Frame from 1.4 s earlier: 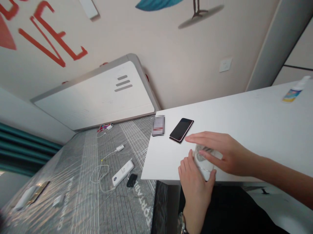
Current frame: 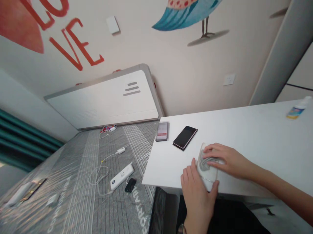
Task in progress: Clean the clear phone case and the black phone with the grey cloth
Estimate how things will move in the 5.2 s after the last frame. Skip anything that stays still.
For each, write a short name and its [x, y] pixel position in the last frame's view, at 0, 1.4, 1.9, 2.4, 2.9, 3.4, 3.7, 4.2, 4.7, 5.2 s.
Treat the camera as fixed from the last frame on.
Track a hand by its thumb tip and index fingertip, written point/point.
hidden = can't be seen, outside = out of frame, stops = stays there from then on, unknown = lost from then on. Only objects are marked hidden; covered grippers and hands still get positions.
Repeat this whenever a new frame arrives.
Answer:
grey cloth: [207, 163] [204, 162] [207, 155] [211, 155] [211, 155] [211, 155] [211, 156] [221, 136] [216, 145] [208, 160]
right hand: [207, 165]/[202, 161] [208, 163]/[200, 165] [209, 158]/[200, 159] [237, 109]/[234, 91] [232, 119]/[236, 113] [240, 116]/[241, 122] [211, 158]/[206, 152] [217, 136]/[213, 135] [212, 145]/[210, 144] [206, 155]/[206, 158]

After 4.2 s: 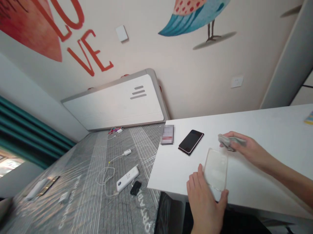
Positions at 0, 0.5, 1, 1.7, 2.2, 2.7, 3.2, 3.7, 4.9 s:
clear phone case: [216, 173] [215, 173] [217, 174] [214, 172] [215, 172] [216, 172] [215, 171] [215, 172] [223, 173]
grey cloth: [229, 141] [225, 150] [216, 165] [216, 168] [213, 165] [215, 162] [214, 160] [214, 162] [245, 145]
left hand: [221, 190]/[200, 166] [220, 188]/[200, 166] [220, 188]/[200, 164] [219, 186]/[200, 163] [218, 185]/[200, 164] [220, 186]/[200, 164] [219, 186]/[200, 164] [218, 187]/[201, 165] [209, 191]/[215, 173]
right hand: [225, 141]/[221, 140] [220, 149]/[217, 148] [213, 159]/[213, 163] [218, 166]/[217, 174] [217, 164]/[211, 169] [220, 165]/[212, 170] [220, 162]/[210, 167] [219, 164]/[211, 170] [242, 143]/[236, 138]

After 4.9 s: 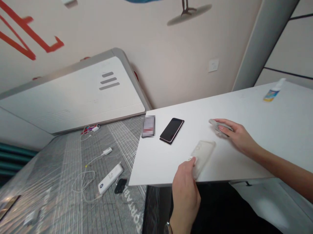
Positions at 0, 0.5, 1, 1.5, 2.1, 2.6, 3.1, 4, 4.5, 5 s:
clear phone case: [201, 158] [197, 164] [194, 165] [195, 162] [194, 161] [194, 161] [193, 162] [195, 162] [193, 158] [191, 158]
grey cloth: [220, 128] [214, 138] [205, 141] [197, 143] [200, 146] [194, 152] [193, 155] [198, 153] [194, 150] [190, 149]
left hand: [188, 177]/[194, 160] [197, 183]/[182, 160] [194, 180]/[181, 163] [194, 180]/[179, 163] [196, 178]/[179, 163] [198, 178]/[179, 161] [198, 178]/[178, 160] [189, 174]/[193, 164] [188, 173]/[193, 167] [187, 172]/[191, 166]
right hand: [217, 126]/[212, 122] [212, 138]/[207, 136] unknown

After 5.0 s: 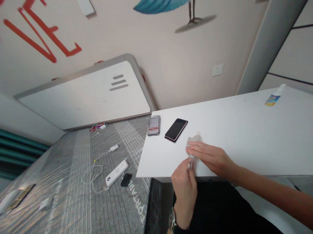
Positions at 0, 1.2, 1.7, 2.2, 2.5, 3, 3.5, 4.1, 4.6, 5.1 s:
clear phone case: [194, 153] [197, 155] [193, 162] [194, 160] [199, 161] [200, 158] [202, 158] stops
grey cloth: [193, 144] [200, 148] [231, 133] [206, 153] [204, 149] [198, 156] [205, 165] [197, 166] [199, 165] [207, 139]
left hand: [190, 165]/[194, 160] [199, 155]/[198, 144] [191, 179]/[176, 150] [194, 173]/[179, 155] [202, 177]/[184, 157] [204, 175]/[184, 156] [205, 174]/[185, 155] stops
right hand: [201, 152]/[189, 148] [209, 150]/[194, 151] [228, 135]/[221, 131] [206, 153]/[201, 152] [203, 149]/[198, 149] [202, 158]/[197, 162] [210, 156]/[207, 163] [201, 158]/[198, 162] [203, 155]/[202, 158] [205, 138]/[200, 138]

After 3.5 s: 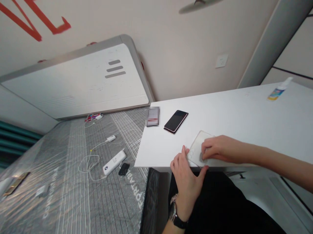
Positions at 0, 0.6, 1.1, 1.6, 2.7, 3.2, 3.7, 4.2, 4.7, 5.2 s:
clear phone case: [201, 150] [200, 149] [200, 150] [201, 149] [200, 148] [200, 149] [200, 149] [198, 152] [206, 126] [205, 140]
grey cloth: [203, 157] [195, 157] [197, 156] [207, 132] [200, 141] [202, 157] [196, 160] [227, 133] [225, 133] [220, 131]
left hand: [203, 165]/[184, 147] [206, 166]/[184, 147] [206, 165]/[184, 147] [205, 165]/[184, 147] [207, 165]/[185, 147] [206, 165]/[185, 147] [205, 165]/[185, 148] [187, 152]/[181, 144] [222, 130]/[206, 111] [196, 153]/[185, 133]
right hand: [209, 148]/[206, 155] [199, 150]/[197, 154] [202, 147]/[200, 150] [205, 130]/[200, 130] [203, 148]/[199, 152] [203, 154]/[203, 160] [200, 149]/[196, 153] [221, 124]/[216, 125] [224, 127]/[216, 125] [221, 132]/[212, 129]

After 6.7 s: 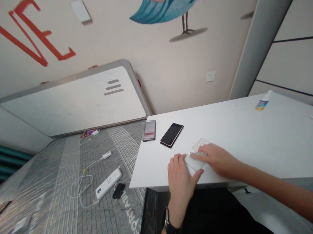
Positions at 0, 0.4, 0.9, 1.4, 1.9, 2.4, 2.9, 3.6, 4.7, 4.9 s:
clear phone case: [199, 156] [196, 121] [191, 110] [194, 113] [199, 133] stops
grey cloth: [197, 157] [206, 143] [197, 108] [202, 114] [215, 126] [216, 129] [216, 132] [193, 146] [190, 159] [191, 157]
black phone with pink rim: [172, 134] [172, 134] [172, 134] [172, 134] [173, 133] [180, 141] [187, 162] stops
left hand: [199, 170]/[187, 157] [195, 168]/[188, 158] [169, 155]/[167, 145] [170, 144]/[165, 135] [174, 139]/[166, 130] [180, 149]/[175, 134] [188, 171]/[179, 154] [190, 181]/[170, 164] [194, 182]/[169, 167] [194, 181]/[169, 166]
right hand: [207, 155]/[194, 152] [210, 146]/[202, 150] [190, 109]/[191, 108] [198, 116]/[194, 117] [210, 119]/[206, 125] [213, 126]/[207, 126] [211, 129]/[207, 129] [195, 152]/[188, 150] [199, 175]/[184, 166] [198, 177]/[185, 171]

